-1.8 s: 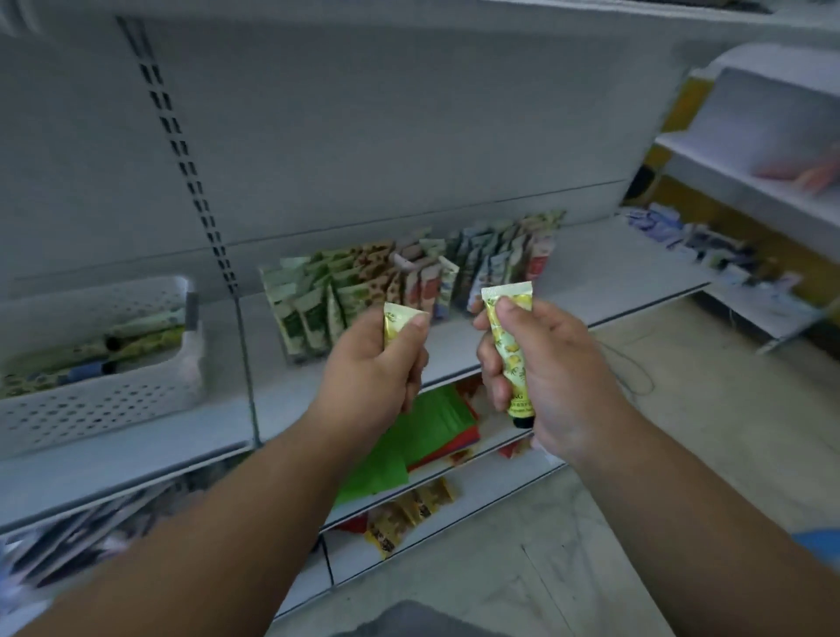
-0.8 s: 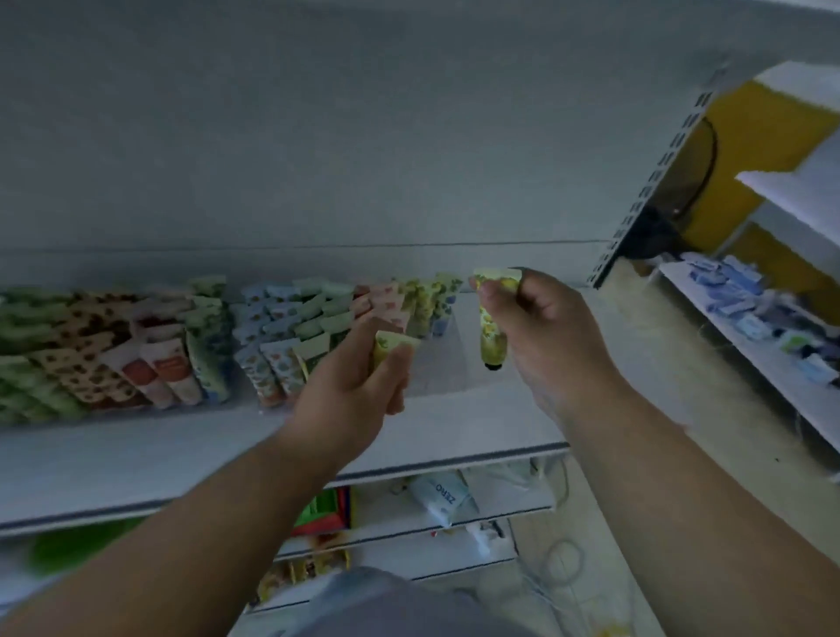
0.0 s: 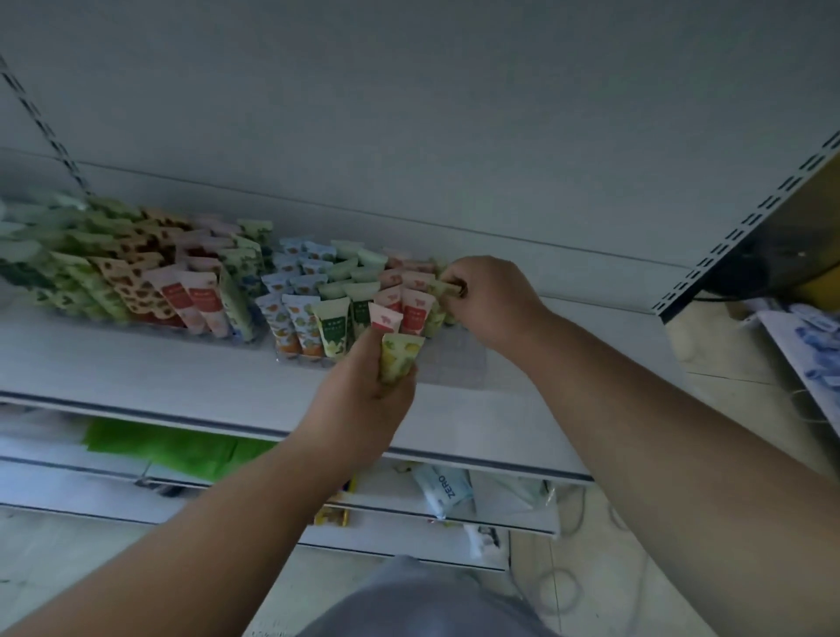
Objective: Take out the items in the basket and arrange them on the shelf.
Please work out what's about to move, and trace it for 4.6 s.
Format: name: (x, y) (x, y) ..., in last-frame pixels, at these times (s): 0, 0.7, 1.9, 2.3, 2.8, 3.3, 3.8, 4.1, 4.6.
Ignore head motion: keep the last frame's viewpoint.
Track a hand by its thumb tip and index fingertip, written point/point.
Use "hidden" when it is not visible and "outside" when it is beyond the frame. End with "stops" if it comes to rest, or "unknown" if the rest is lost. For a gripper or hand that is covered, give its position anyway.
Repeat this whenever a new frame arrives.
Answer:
yellow pineapple hand cream tube: (396, 360) (470, 296) hidden hidden hidden hidden hidden hidden hidden
left hand: (413, 368)/(413, 353) (436, 402)/(426, 368) outside outside outside outside outside outside outside
right hand: (442, 296)/(445, 298) (488, 270)/(493, 273) outside outside outside outside outside outside outside

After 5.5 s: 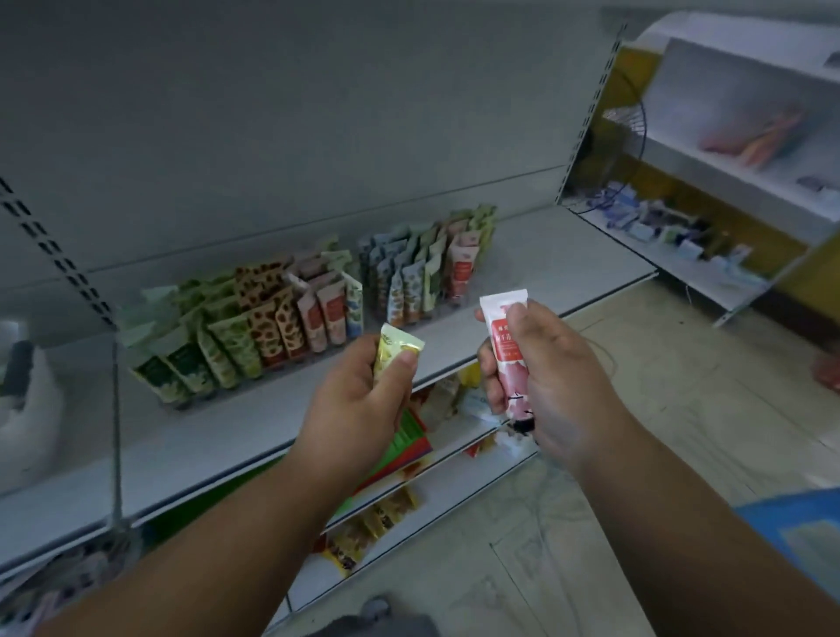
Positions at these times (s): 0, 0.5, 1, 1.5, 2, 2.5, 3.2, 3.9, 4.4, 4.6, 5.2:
pink and red hand cream tube: (511, 357) (516, 253) (476, 255) (479, 259) (474, 264) stops
yellow pineapple hand cream tube: (394, 355) (459, 277) (483, 296) (482, 303) (507, 271) (504, 224) (509, 240) hidden hidden hidden hidden
left hand: (414, 349)/(412, 366) (469, 277)/(469, 288) (495, 293)/(489, 298) (494, 299)/(492, 302) (518, 277)/(512, 279) (499, 300)/(480, 283) (500, 300)/(486, 282) (280, 572)/(262, 557) outside outside outside
right hand: (510, 305)/(479, 322) (517, 224)/(513, 229) (475, 235)/(467, 233) (480, 242)/(473, 238) (511, 255)/(512, 257) (504, 206)/(507, 210) (498, 224)/(487, 215) (238, 485)/(184, 449) outside outside outside

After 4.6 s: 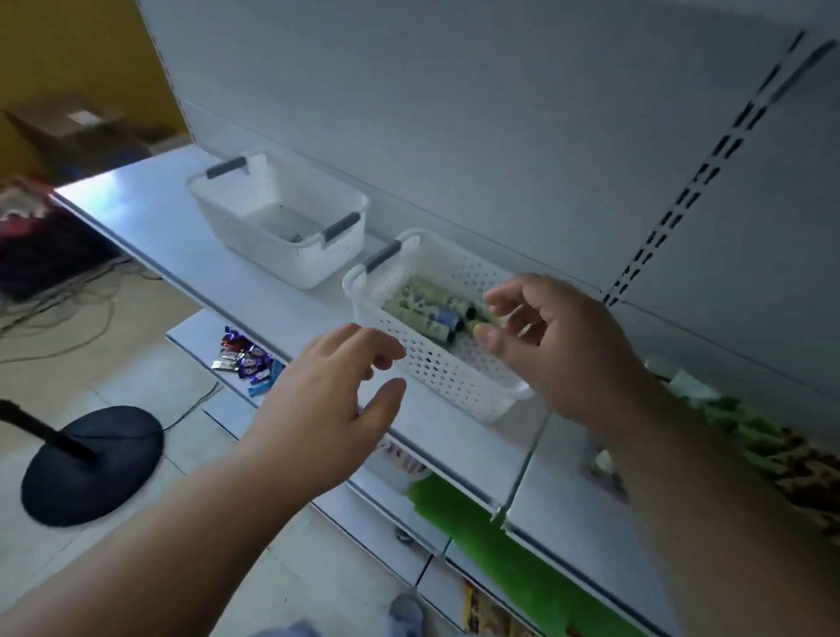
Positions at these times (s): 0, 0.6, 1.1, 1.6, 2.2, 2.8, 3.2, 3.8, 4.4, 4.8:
yellow pineapple hand cream tube: (417, 322) (401, 307) (402, 307) (461, 255) (500, 309) (569, 392) outside hidden outside outside
blueberry hand cream tube: hidden hidden hidden (405, 297) (441, 338) (467, 325) outside outside outside outside
left hand: (403, 381)/(408, 356) (367, 284)/(384, 275) (374, 292)/(389, 278) (403, 265)/(415, 261) (435, 327)/(439, 324) (470, 331)/(498, 326) outside outside outside outside
right hand: (479, 328)/(486, 306) (411, 330)/(405, 330) (412, 328)/(409, 337) (465, 294)/(461, 283) (479, 331)/(487, 321) (555, 377)/(552, 378) outside unknown

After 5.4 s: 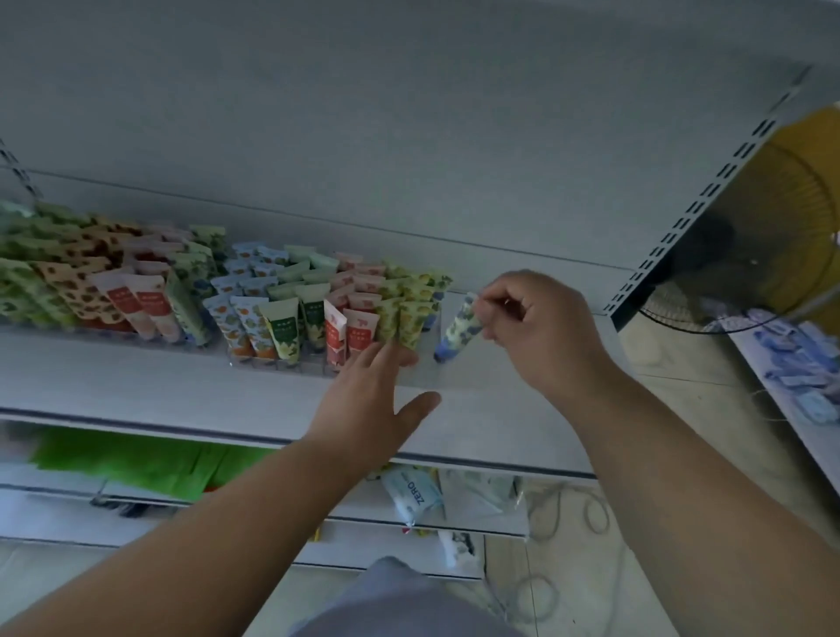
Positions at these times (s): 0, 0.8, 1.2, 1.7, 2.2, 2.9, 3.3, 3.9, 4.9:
left hand: (437, 394)/(416, 358) (403, 391)/(395, 379) (65, 462)/(72, 437) outside outside outside outside outside outside
right hand: (475, 303)/(477, 311) (426, 296)/(424, 275) outside outside outside outside outside outside outside

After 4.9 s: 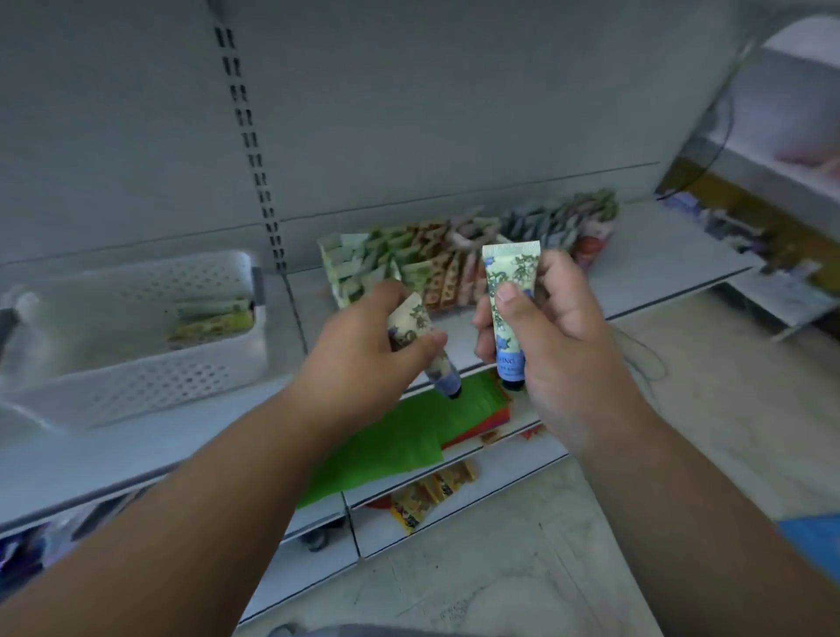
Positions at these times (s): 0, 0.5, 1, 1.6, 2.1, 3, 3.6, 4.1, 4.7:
blueberry hand cream tube: (511, 313) (810, 260) (719, 200) (621, 226) (664, 201) hidden hidden hidden hidden
blueberry hand cream tube: (424, 345) (694, 311) (678, 253) (650, 256) (657, 222) (627, 238) stops
green floral hand cream tube: (210, 310) (210, 310) (210, 310) (210, 310) (210, 310) (210, 310) (210, 310) (210, 310) (188, 312)
left hand: (444, 331)/(423, 320) (725, 310)/(729, 294) (699, 240)/(707, 233) (668, 238)/(666, 241) (666, 241)/(644, 235) (635, 276)/(608, 251) (535, 342)/(511, 325) (240, 399)/(214, 382) (15, 355)/(10, 330)
right hand: (497, 282)/(489, 269) (804, 226)/(786, 235) (716, 185)/(718, 190) (624, 216)/(614, 210) (673, 201)/(678, 202) (651, 212)/(641, 207) (571, 274)/(563, 257) (251, 302)/(246, 283) (213, 312)/(214, 312)

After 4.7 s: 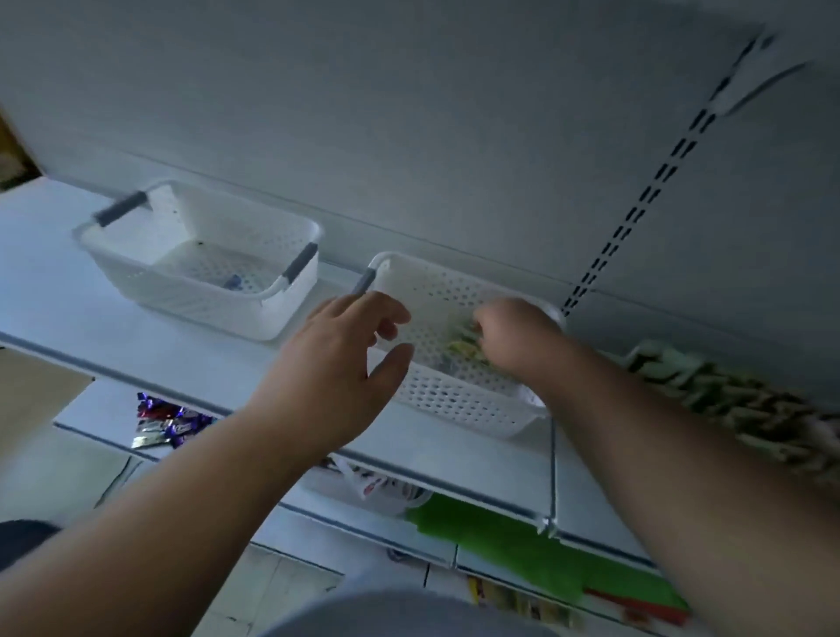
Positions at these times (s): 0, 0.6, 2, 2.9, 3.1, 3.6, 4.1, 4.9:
green floral hand cream tube: (470, 331) (531, 309) outside outside outside outside stops
yellow pineapple hand cream tube: (466, 351) (466, 351) outside outside outside outside outside outside
left hand: (407, 345)/(409, 318) (447, 328)/(454, 308) outside outside outside outside outside outside
right hand: (493, 345)/(489, 342) (511, 322)/(544, 338) outside outside outside outside outside outside

